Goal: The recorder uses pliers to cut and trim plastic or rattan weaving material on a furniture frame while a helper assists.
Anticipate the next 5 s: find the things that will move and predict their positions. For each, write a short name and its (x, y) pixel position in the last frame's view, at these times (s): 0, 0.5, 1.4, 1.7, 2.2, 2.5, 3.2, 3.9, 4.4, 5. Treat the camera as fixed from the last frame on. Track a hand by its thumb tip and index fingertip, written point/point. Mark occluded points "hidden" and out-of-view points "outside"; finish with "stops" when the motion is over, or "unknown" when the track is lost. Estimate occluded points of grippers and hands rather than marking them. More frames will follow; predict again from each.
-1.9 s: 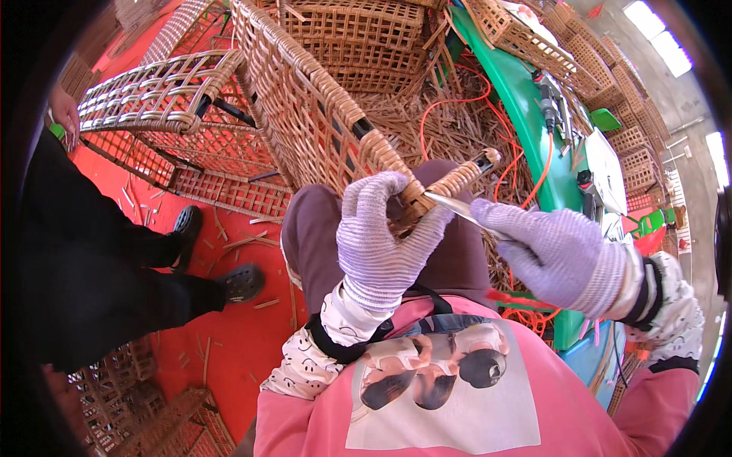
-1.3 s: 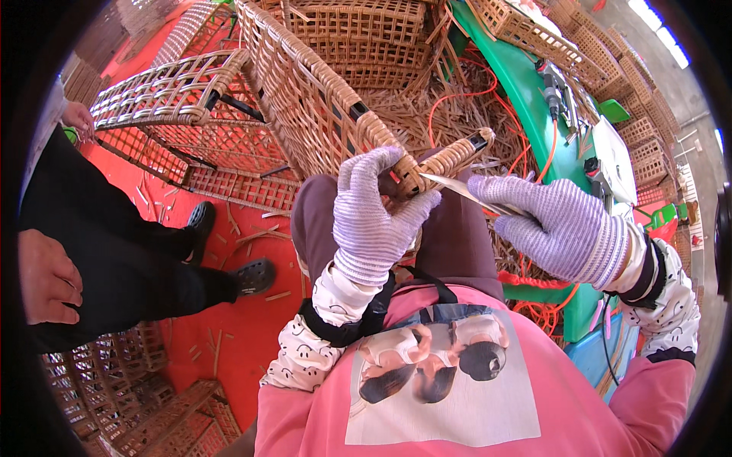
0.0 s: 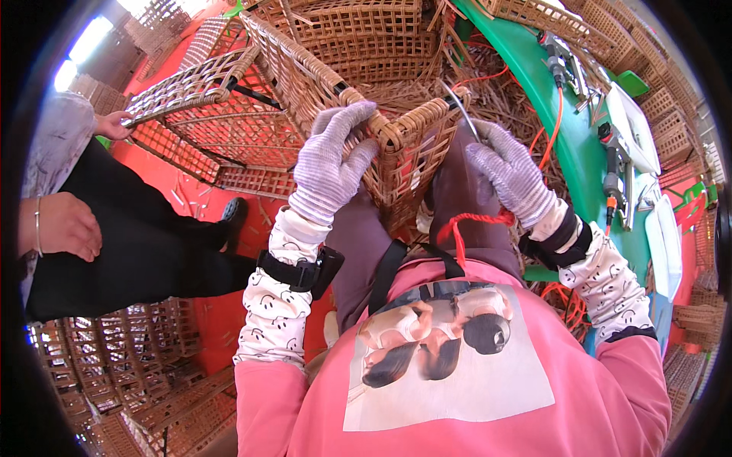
woven rattan furniture panel: (332, 101) (396, 118) (393, 114) (395, 99) (395, 107) (397, 106) (336, 78) (314, 87) stops
metal blade tool with red cord: (470, 123) (442, 143) (442, 126) (452, 160) (413, 156) (414, 155) (448, 158) (432, 102) (432, 110) (428, 110)
left hand: (371, 142)/(368, 112) (387, 153)/(401, 97) (419, 126)/(399, 99) (405, 86)/(384, 65) (403, 86)/(384, 72) (399, 87)/(381, 75) (423, 126)/(378, 65) (433, 132)/(357, 76) (435, 121)/(384, 86) (430, 121)/(382, 86)
right hand: (470, 151)/(463, 134) (425, 162)/(418, 148) (412, 148)/(410, 141) (429, 171)/(424, 164) (395, 166)/(391, 152) (391, 165)/(384, 156) (456, 168)/(439, 162) (477, 114)/(444, 98) (471, 131)/(435, 108) (467, 134)/(435, 109)

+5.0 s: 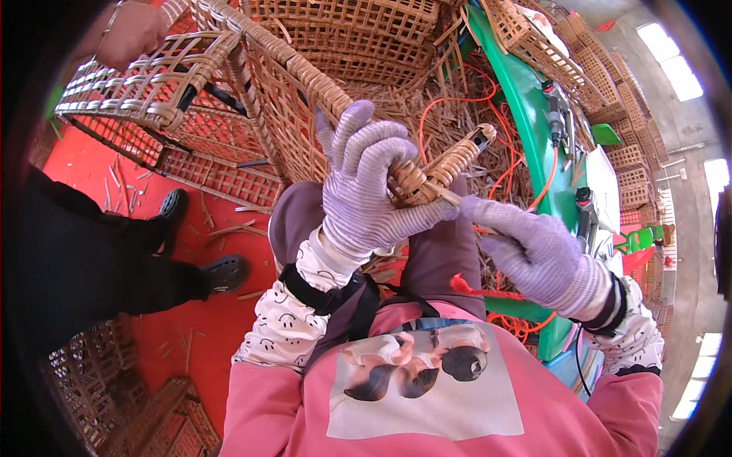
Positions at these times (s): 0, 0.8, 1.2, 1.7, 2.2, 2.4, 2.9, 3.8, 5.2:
woven rattan furniture panel: (303, 114) (302, 119) (295, 123) (298, 117) (293, 119) (285, 117) (292, 112) (396, 172) (393, 169)
metal blade tool with red cord: (457, 202) (447, 201) (444, 203) (465, 205) (487, 209) (485, 211) (475, 215) (482, 219) (429, 195)
left hand: (449, 206)/(409, 150) (454, 212)/(404, 129) (451, 206)/(406, 144) (447, 198)/(416, 155) (449, 198)/(415, 161) (449, 198)/(412, 159) (448, 197)/(415, 167) (400, 198)/(397, 148) (407, 201)/(399, 155)
right hand: (494, 248)/(469, 207) (461, 225)/(444, 189) (453, 226)/(444, 190) (497, 260)/(475, 205) (539, 258)/(518, 221) (544, 257)/(518, 224) (517, 266)/(497, 228) (475, 244)/(465, 237) (403, 214)/(396, 199)

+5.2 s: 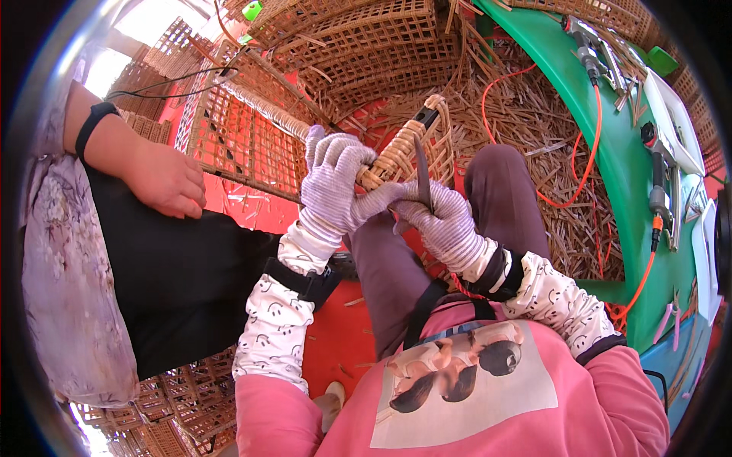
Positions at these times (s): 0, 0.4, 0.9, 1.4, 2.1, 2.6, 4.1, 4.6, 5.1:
woven rattan furniture panel: (375, 169) (378, 172) (375, 167) (359, 167) (318, 164) (317, 154) (320, 173) (319, 164) (313, 160)
metal blade tool with red cord: (423, 181) (430, 176) (436, 167) (438, 171) (428, 162) (426, 150) (429, 160) (415, 161) (427, 165)
left hand: (398, 192)/(371, 157) (398, 205)/(373, 155) (399, 182)/(373, 158) (335, 170)/(337, 166) (360, 164)/(374, 168) (385, 193)/(350, 164) (298, 158)/(297, 162) (321, 175)/(333, 187) (358, 165)/(366, 187)
right hand: (400, 204)/(392, 192) (404, 199)/(404, 191) (409, 197)/(410, 188) (415, 189)/(403, 187) (402, 180)/(403, 188) (403, 183)/(401, 186) (407, 188)/(411, 199) (393, 182)/(386, 181) (399, 184)/(397, 186)

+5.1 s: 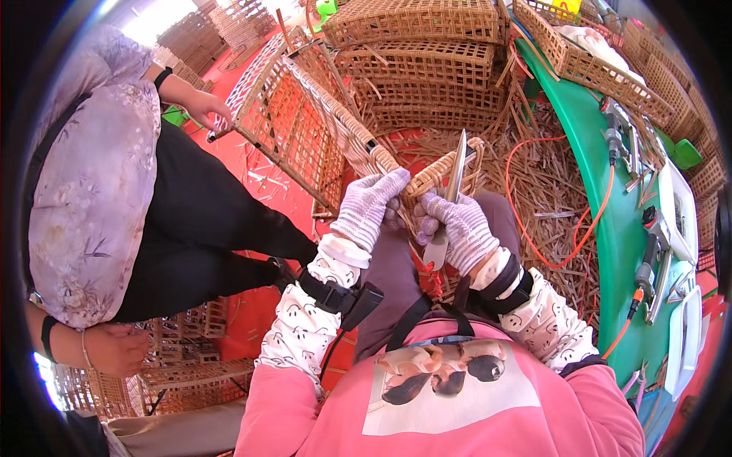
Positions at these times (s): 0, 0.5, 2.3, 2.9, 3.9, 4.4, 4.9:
woven rattan furniture panel: (366, 154) (375, 159) (342, 154) (338, 147) (337, 147) (341, 146) (423, 168)
metal blade tool with red cord: (454, 189) (454, 197) (447, 209) (481, 213) (452, 201) (453, 205) (494, 225)
left hand: (401, 171)/(400, 191) (409, 180)/(399, 191) (437, 197)/(417, 175) (435, 191)/(406, 149) (436, 192)/(401, 151) (430, 189)/(409, 162) (426, 187)/(405, 159)
right hand: (428, 196)/(425, 198) (460, 211)/(450, 197) (468, 257)/(454, 209) (508, 247)/(494, 206) (491, 245)/(462, 212) (495, 243)/(471, 217) (493, 245)/(486, 245)

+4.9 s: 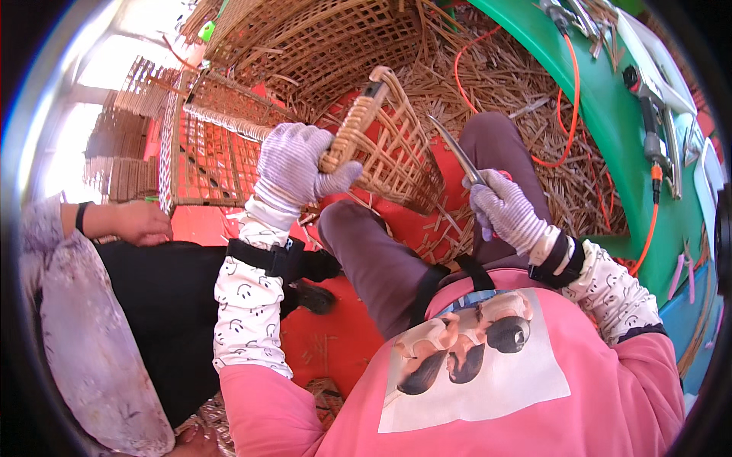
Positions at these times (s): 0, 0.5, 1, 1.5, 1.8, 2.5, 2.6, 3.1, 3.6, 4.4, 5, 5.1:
woven rattan furniture panel: (349, 149) (413, 91) (403, 91) (389, 92) (392, 93) (393, 91) (394, 92) (397, 89) (387, 94) (373, 82) (374, 72) (369, 67)
metal blade tool with red cord: (464, 162) (519, 175) (443, 134) (433, 137) (434, 141) (433, 150) (430, 156) (433, 151) (440, 165) (436, 143) (514, 145) (503, 143)
left hand: (363, 167)/(325, 149) (393, 57)/(360, 56) (376, 73)/(357, 76) (348, 61)/(339, 70) (348, 56)/(339, 63) (338, 46)/(335, 49) (341, 47)/(337, 50) (344, 43)/(338, 46) (332, 39)/(329, 48) (182, 13)/(196, 18) (95, 74)/(112, 71) (107, 60)/(99, 70)
right hand: (474, 186)/(466, 187) (507, 185)/(504, 184) (432, 149)/(431, 138) (413, 150)/(421, 140) (418, 152)/(425, 145) (423, 161)/(428, 151) (423, 166)/(429, 154) (422, 158)/(429, 145) (431, 171)/(432, 164) (419, 151)/(431, 145) (502, 167)/(513, 139) (497, 165)/(506, 138)

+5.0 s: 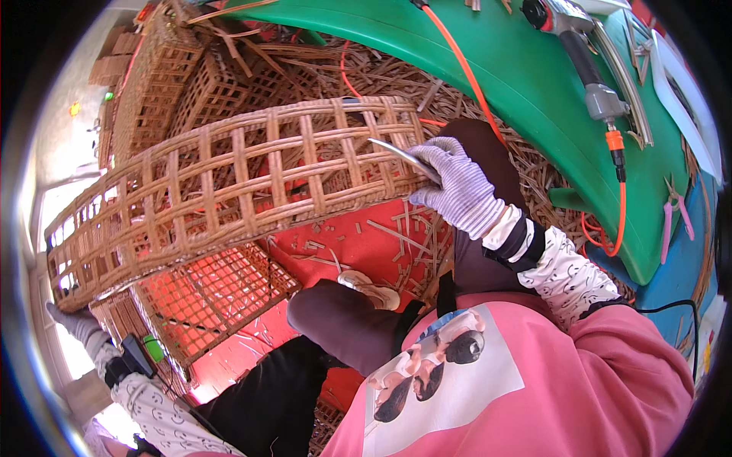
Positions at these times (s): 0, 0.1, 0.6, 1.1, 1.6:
woven rattan furniture panel: (234, 183) (223, 188) (229, 185) (224, 169) (233, 176)
metal blade tool with red cord: (414, 162) (402, 166) (394, 145) (418, 158) (400, 153)
left hand: (49, 303)/(58, 284) (49, 293)/(49, 296) (354, 199)/(350, 175) (326, 183)/(323, 163) (379, 188)/(375, 161)
right hand: (413, 193)/(410, 156) (407, 194)/(401, 159) (394, 191)/(401, 156) (397, 178)/(399, 145) (377, 181)/(378, 154)

